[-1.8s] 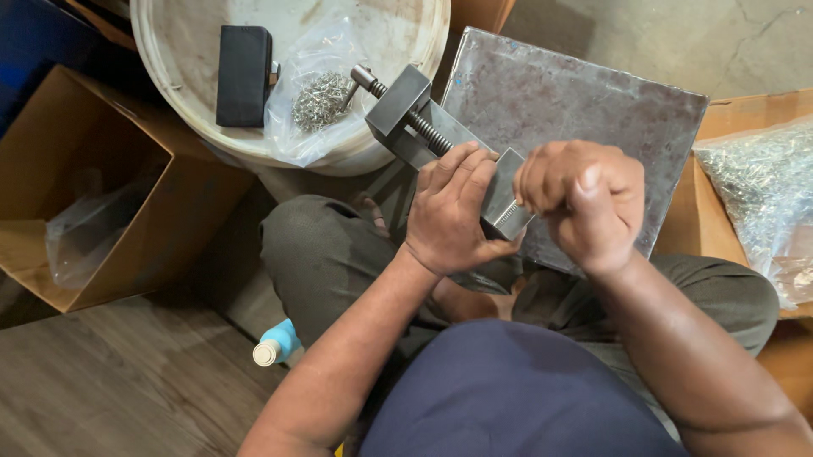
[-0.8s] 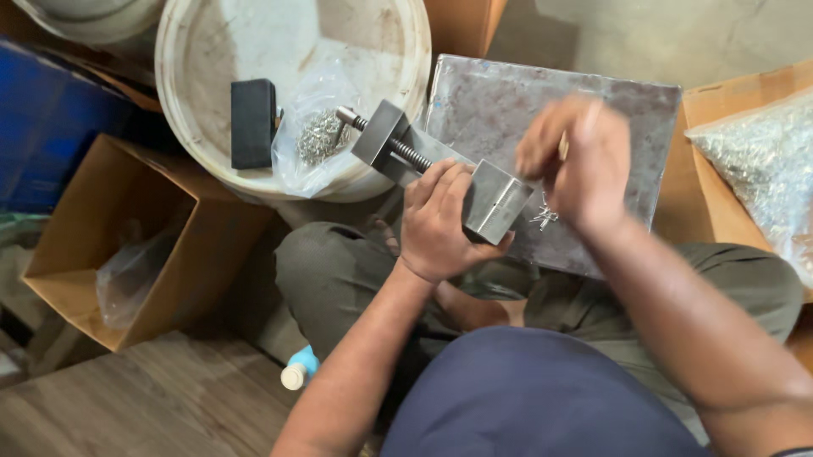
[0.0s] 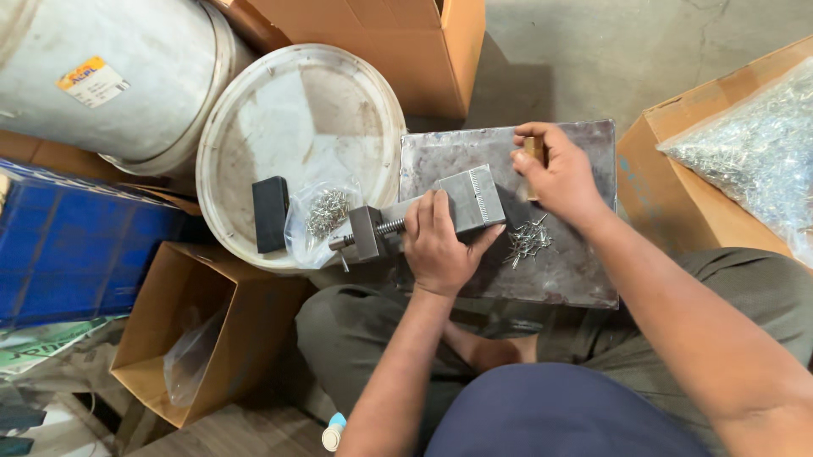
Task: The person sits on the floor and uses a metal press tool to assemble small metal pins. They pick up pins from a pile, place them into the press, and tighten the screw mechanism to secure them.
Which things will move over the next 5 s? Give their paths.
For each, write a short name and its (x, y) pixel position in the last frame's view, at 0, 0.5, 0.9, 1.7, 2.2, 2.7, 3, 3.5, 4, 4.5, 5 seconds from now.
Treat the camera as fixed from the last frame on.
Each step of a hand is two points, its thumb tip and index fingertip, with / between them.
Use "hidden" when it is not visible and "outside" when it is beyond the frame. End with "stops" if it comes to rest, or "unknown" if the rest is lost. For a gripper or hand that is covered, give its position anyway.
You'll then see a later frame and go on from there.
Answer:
steel screw vise: (426, 216) (429, 211) (430, 213) (430, 213) (439, 211) (415, 222) (410, 221) (408, 223) (430, 217) (426, 217) (441, 199)
brass bar: (531, 165) (515, 169) (502, 173) stops
left hand: (502, 227)/(441, 191) (498, 229)/(445, 184) (440, 281)/(404, 255) (351, 221)/(363, 223) (355, 222)/(359, 220) (326, 209)/(333, 204) (314, 204)/(323, 205) (286, 206)/(317, 206) (344, 167)/(345, 185) (357, 206)/(350, 199) (340, 214)/(349, 213)
right hand: (520, 157)/(520, 135) (506, 161)/(500, 144) (527, 150)/(521, 135) (508, 155)/(505, 142) (528, 170)/(527, 153) (436, 256)/(429, 177) (441, 236)/(430, 184) (432, 235)/(428, 187) (428, 242)/(426, 185) (426, 245)/(422, 182) (453, 221)/(464, 138)

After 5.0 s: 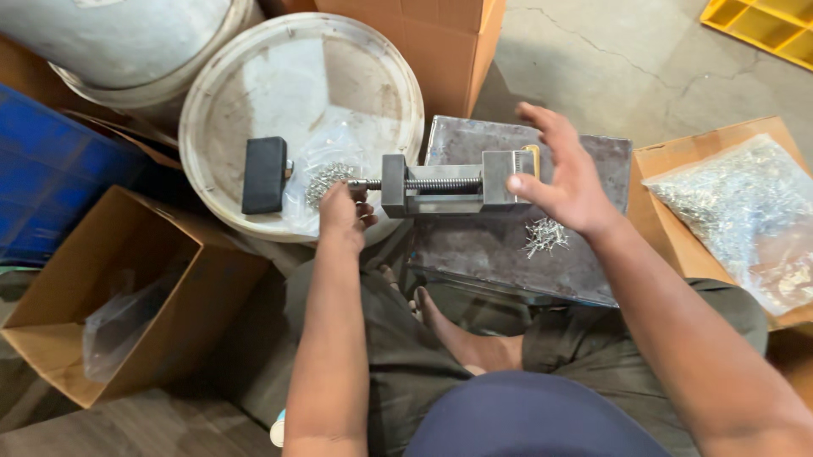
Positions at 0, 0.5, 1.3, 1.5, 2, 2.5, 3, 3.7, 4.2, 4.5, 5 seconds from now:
left hand: (347, 184)/(357, 185) (347, 186)/(356, 181) (376, 232)/(383, 240) (478, 242)/(505, 249) (495, 219)/(528, 215) (517, 231)/(528, 246) (346, 185)/(373, 188) (355, 167)/(367, 199) (348, 178)/(326, 183) (461, 236)/(482, 242) (493, 224)/(520, 226)
right hand: (509, 184)/(524, 112) (528, 222)/(556, 163) (520, 230)/(530, 153) (511, 231)/(515, 152) (513, 240)/(516, 157) (520, 225)/(510, 161) (516, 224)/(511, 159) (512, 225)/(512, 163) (512, 226)/(511, 163) (510, 225)/(510, 165) (515, 222)/(512, 172)

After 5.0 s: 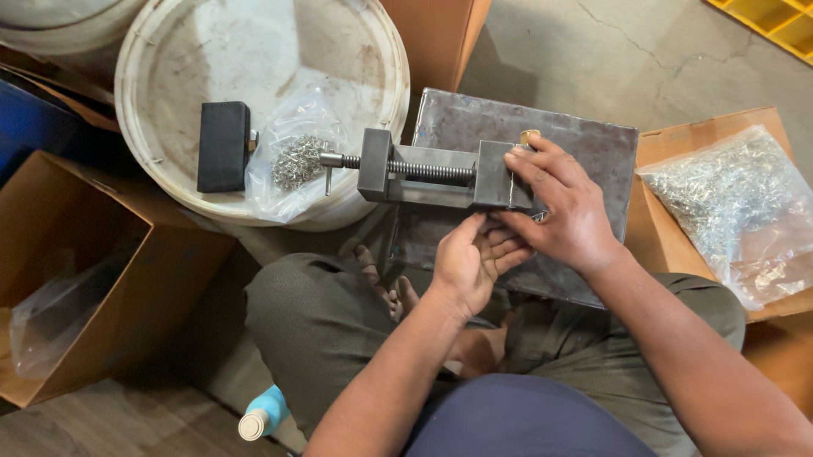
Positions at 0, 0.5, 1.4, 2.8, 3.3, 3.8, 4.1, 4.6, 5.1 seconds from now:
left hand: (477, 211)/(506, 215) (480, 209)/(505, 211) (498, 206)/(514, 208) (311, 179)/(323, 186) (276, 139)/(282, 142) (273, 148)/(273, 167) (264, 140)/(274, 154) (279, 141)/(273, 145) (274, 136)/(270, 143)
right hand: (505, 213)/(509, 158) (501, 210)/(503, 183) (541, 244)/(550, 219) (571, 246)/(579, 230) (568, 238)/(575, 226) (560, 229)/(564, 213) (490, 274)/(481, 247) (488, 243)/(483, 231) (491, 243)/(490, 234)

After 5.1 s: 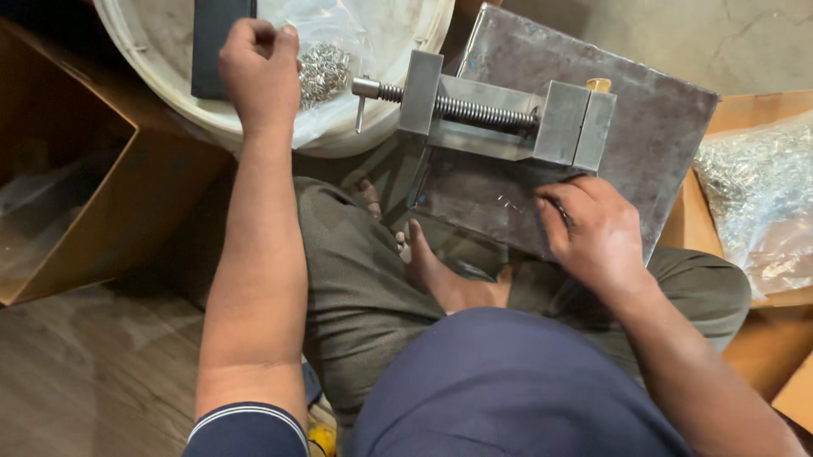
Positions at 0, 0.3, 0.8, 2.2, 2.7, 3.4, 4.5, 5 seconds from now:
left hand: (287, 30)/(282, 39) (289, 26)/(283, 33) (400, 218)/(407, 226) (448, 201)/(503, 206) (450, 200)/(504, 205) (449, 203)/(503, 206) (448, 204)/(501, 210) (434, 203)/(497, 206)
right hand: (537, 204)/(539, 194) (513, 211)/(508, 192) (514, 199)/(507, 187) (521, 226)/(515, 207) (523, 228)/(518, 212) (511, 224)/(509, 205) (495, 223)/(497, 211) (511, 220)/(505, 207)

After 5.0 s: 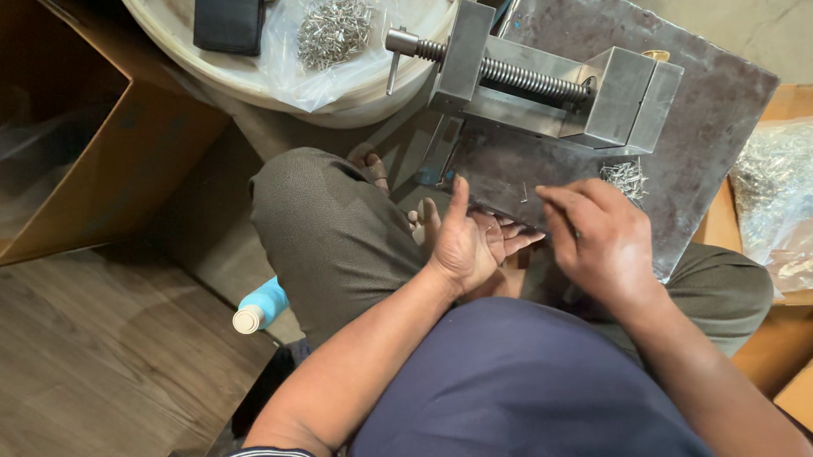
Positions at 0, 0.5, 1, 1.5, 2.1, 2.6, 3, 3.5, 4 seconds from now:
small metal pin: hidden hidden hidden hidden hidden hidden (616, 169) (604, 205) (588, 199)
left hand: (454, 183)/(519, 190) (454, 176)/(515, 191) (483, 203)/(508, 222) outside (317, 118)/(330, 127) (526, 208)/(512, 208) (604, 204)/(593, 187) (627, 206)/(615, 194) (598, 196)/(590, 214)
right hand: (541, 207)/(537, 192) (525, 235)/(514, 214) (601, 232)/(601, 216) (621, 229)/(623, 221) (665, 193)/(671, 178) (599, 210)/(603, 188) (633, 181)/(639, 163) (621, 202)/(626, 188) (605, 207)/(606, 196)

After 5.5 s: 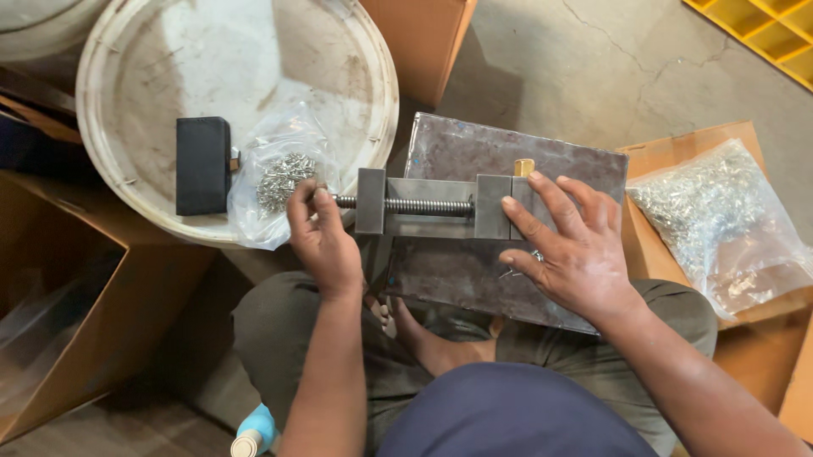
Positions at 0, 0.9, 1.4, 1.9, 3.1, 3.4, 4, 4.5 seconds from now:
small metal pin: hidden hidden hidden hidden (515, 277) (512, 274) (505, 185) (506, 182)
left hand: (323, 193)/(322, 182) (313, 180)/(318, 162) (297, 187)/(288, 171) (463, 295)/(455, 301) (510, 277)/(505, 296) (489, 280)/(494, 297) (316, 169)/(329, 175) (324, 180)/(308, 152)
right hand: (505, 258)/(509, 204) (541, 243)/(561, 193) (539, 283)/(537, 270) (515, 268)/(516, 260) (526, 290)/(527, 281) (530, 278)/(530, 270) (512, 189)/(522, 183) (517, 192)/(517, 181)

